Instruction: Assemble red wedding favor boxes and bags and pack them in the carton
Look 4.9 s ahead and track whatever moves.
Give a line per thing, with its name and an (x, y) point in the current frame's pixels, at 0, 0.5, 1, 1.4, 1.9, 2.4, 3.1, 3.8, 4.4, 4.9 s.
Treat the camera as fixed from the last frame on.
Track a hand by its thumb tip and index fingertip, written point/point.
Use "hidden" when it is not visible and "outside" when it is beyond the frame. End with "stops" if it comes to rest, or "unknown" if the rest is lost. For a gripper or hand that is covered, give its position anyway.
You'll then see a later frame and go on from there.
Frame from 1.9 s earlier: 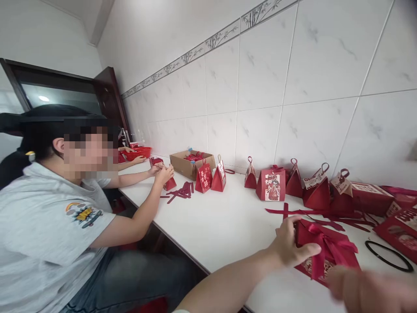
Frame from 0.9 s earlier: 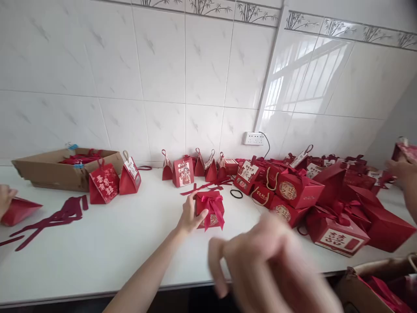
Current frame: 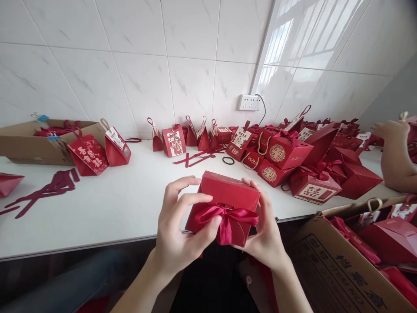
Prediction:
red favor box with satin ribbon bow: (225, 209) (231, 213) (233, 214) (235, 220) (241, 224) (245, 222) (241, 216) (243, 216) (248, 220) (255, 227)
left hand: (213, 219)/(209, 199) (233, 237)/(245, 240) (240, 243)/(252, 246) (218, 243)/(220, 230) (221, 217)/(222, 179) (220, 217)/(224, 180) (225, 230)/(233, 229) (244, 250)/(262, 252) (255, 257)/(275, 254) (237, 237)/(238, 211)
right hand: (223, 236)/(251, 183) (229, 238)/(259, 186) (229, 243)/(258, 190) (232, 247)/(262, 191) (238, 245)/(266, 195) (240, 248)/(272, 192) (236, 240)/(267, 190) (237, 244)/(267, 193) (241, 248)/(276, 195) (251, 252)/(284, 198)

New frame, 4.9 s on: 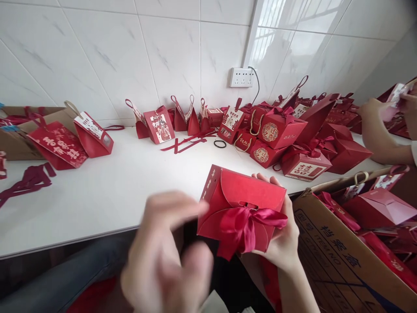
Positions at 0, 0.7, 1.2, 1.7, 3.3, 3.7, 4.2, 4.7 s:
red favor box with satin ribbon bow: (242, 210) (263, 215) (260, 215) (242, 199) outside outside outside hidden
left hand: (215, 229)/(216, 198) (222, 214)/(245, 172) (217, 218)/(240, 165) (232, 211)/(228, 171) outside unknown
right hand: (238, 235)/(273, 178) (257, 241)/(298, 192) (252, 240)/(296, 189) (238, 221)/(278, 171) unknown

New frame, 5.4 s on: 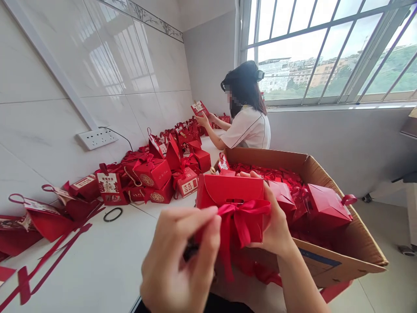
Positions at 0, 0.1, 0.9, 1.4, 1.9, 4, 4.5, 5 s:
red favor box with satin ribbon bow: (231, 209) (231, 209) (243, 202) (284, 201) (293, 211) hidden hidden hidden
left hand: (211, 219)/(217, 213) (200, 203)/(200, 201) (263, 239)/(269, 233) (197, 205)/(193, 205) (233, 218)/(234, 207) unknown
right hand: (233, 238)/(251, 174) (233, 238)/(248, 174) (242, 225)/(264, 175) (283, 221)/(301, 185) (300, 224)/(306, 198) unknown

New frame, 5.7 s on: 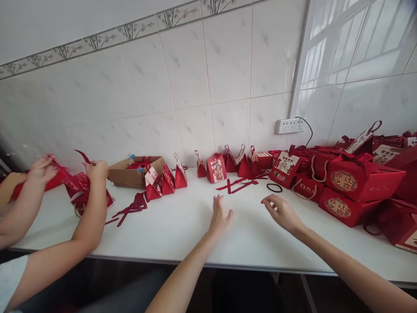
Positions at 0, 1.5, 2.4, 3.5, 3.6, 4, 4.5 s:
red favor box with white card and gold loop handle: (180, 176) (203, 160) (255, 189) (257, 191) stops
left hand: (228, 210)/(222, 197) (208, 167)/(193, 163) (247, 187)/(246, 184) (257, 178)/(256, 178) stops
right hand: (264, 202)/(262, 207) (263, 196)/(261, 199) (258, 186)/(258, 180) (264, 178)/(261, 178) stops

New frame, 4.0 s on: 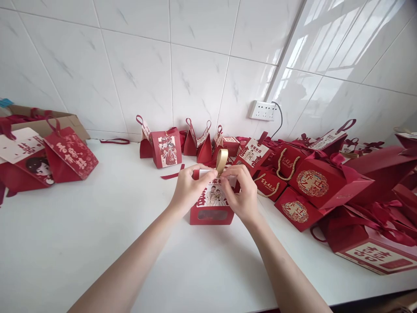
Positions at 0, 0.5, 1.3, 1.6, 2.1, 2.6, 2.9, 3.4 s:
right hand: (225, 177)/(224, 176) (224, 173)/(220, 174) (222, 167)/(220, 164) (223, 160)/(227, 157) (226, 162)/(230, 159) (224, 166)/(222, 168) (221, 170)/(220, 173) (225, 176)/(220, 172)

